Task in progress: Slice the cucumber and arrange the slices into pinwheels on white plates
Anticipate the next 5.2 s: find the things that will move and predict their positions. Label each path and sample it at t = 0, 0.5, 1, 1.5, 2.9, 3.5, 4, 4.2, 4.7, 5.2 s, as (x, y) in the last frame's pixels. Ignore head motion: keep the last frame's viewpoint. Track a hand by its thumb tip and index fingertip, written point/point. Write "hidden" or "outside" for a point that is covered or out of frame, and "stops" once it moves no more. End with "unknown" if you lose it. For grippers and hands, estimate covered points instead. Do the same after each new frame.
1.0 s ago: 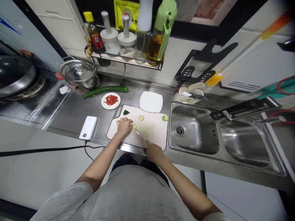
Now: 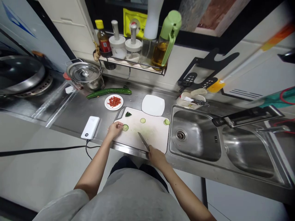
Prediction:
kitchen knife with black handle: (146, 144) (147, 144) (158, 143) (154, 143) (140, 139) (140, 139) (141, 141) (142, 143) (146, 149) (153, 135)
thin round cucumber slice: (143, 120) (143, 120) (143, 121) (137, 128) (134, 129) (134, 129) (134, 129) (134, 130) (134, 130) (125, 127)
left hand: (122, 127)/(123, 125) (127, 124)/(129, 123) (143, 120)/(146, 120) (135, 126)/(137, 125) (130, 127)/(132, 127) (130, 127)/(133, 127) (130, 127)/(132, 127) (131, 127)/(132, 127) (132, 128)/(133, 127) (123, 126)/(124, 124)

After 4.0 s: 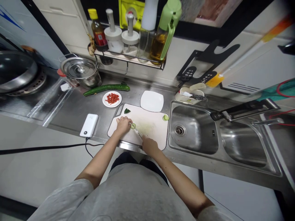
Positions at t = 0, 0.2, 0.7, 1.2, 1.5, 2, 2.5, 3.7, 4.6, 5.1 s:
kitchen knife with black handle: (141, 137) (142, 139) (146, 144) (152, 131) (151, 129) (151, 129) (153, 130) (164, 135) stops
white square plate: (152, 101) (152, 101) (152, 101) (152, 101) (152, 101) (152, 101) (153, 101) (152, 102) (143, 126) (143, 127)
thin round cucumber slice: (133, 126) (133, 126) (134, 126) (125, 124) (125, 124) (126, 124) hidden hidden (124, 123) (124, 123)
left hand: (130, 124)/(132, 124) (130, 124)/(132, 124) (132, 125)/(133, 124) (122, 123)/(123, 121) (122, 122)/(124, 121) (124, 120)/(124, 119) (132, 122)/(133, 120) (142, 105)/(141, 102) (132, 127)/(130, 126) (131, 129)/(130, 124)
right hand: (145, 142)/(143, 140) (147, 146)/(145, 144) (151, 152)/(149, 149) (155, 138)/(156, 136) (151, 133)/(155, 130) (150, 134)/(154, 131) (164, 105)/(167, 103) (163, 143)/(164, 141) (155, 133)/(154, 132) (154, 136)/(153, 134)

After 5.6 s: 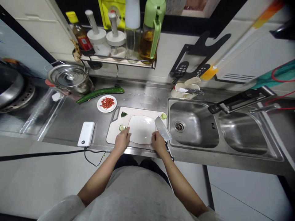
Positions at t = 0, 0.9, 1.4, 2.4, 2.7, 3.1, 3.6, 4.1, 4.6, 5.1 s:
thin round cucumber slice: (122, 128) (123, 128) (129, 129) (136, 125) (139, 123) (142, 119) stops
left hand: (130, 134)/(129, 127) (122, 127)/(122, 125) (127, 128)/(128, 126) (137, 127)/(134, 121) (140, 125)/(138, 120) (144, 120)/(141, 115) (141, 120)/(142, 113) (141, 120)/(142, 116) stops
right hand: (154, 137)/(152, 135) (155, 135)/(153, 132) (146, 131)/(144, 128) (139, 130)/(137, 130) (141, 128)/(141, 129) (145, 123)/(144, 125) (145, 122)/(145, 123) (144, 122)/(145, 123) (144, 123)/(145, 124) (143, 125)/(144, 125)

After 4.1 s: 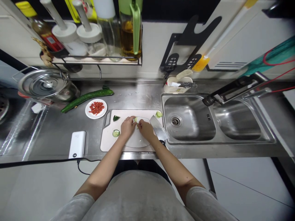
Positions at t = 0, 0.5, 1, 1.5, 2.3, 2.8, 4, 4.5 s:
thin round cucumber slice: (116, 133) (116, 133) (116, 133) (116, 133) (116, 132) (116, 132) (118, 133) (123, 131)
left hand: (135, 122)/(135, 117) (134, 121)/(135, 117) (134, 121)/(135, 118) (134, 121)/(135, 118) (116, 135)/(113, 131) (112, 134)/(112, 130) (114, 131)/(114, 129) (122, 134)/(119, 125)
right hand: (139, 124)/(140, 124) (139, 125)/(140, 125) (138, 127)/(139, 126) (138, 127)/(139, 126) (141, 133)/(140, 131) (136, 134)/(135, 133) (119, 133)/(119, 133) (126, 134)/(128, 136)

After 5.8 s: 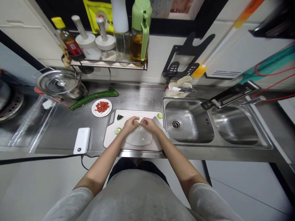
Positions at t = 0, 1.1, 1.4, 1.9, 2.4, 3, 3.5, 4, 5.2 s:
left hand: (139, 125)/(139, 119) (138, 123)/(138, 120) (138, 123)/(139, 120) (132, 122)/(133, 120) (122, 131)/(122, 129) (117, 133)/(117, 130) (117, 134)/(115, 130) (117, 133)/(116, 129) (113, 131)/(112, 131)
right hand: (141, 123)/(141, 124) (140, 121)/(142, 119) (141, 121)/(142, 119) (141, 134)/(141, 134) (142, 132)/(143, 133) (159, 134)/(158, 132) (158, 139)/(157, 140) (158, 138)/(157, 137) (119, 132)/(118, 132)

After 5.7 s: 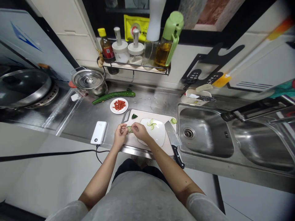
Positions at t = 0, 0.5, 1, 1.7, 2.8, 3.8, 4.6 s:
thin round cucumber slice: (130, 129) (130, 127) (130, 128) (146, 133) (158, 138) (160, 133) (160, 133)
left hand: (128, 128)/(126, 125) (131, 128)/(129, 124) (133, 132)/(131, 132) (143, 131)/(142, 130) (158, 136)/(156, 133) (158, 136)/(157, 131) (157, 136)/(158, 135)
right hand: (132, 127)/(132, 129) (133, 127)/(132, 128) (133, 127)/(132, 128) (149, 134)/(148, 134) (159, 139)/(159, 142) unknown

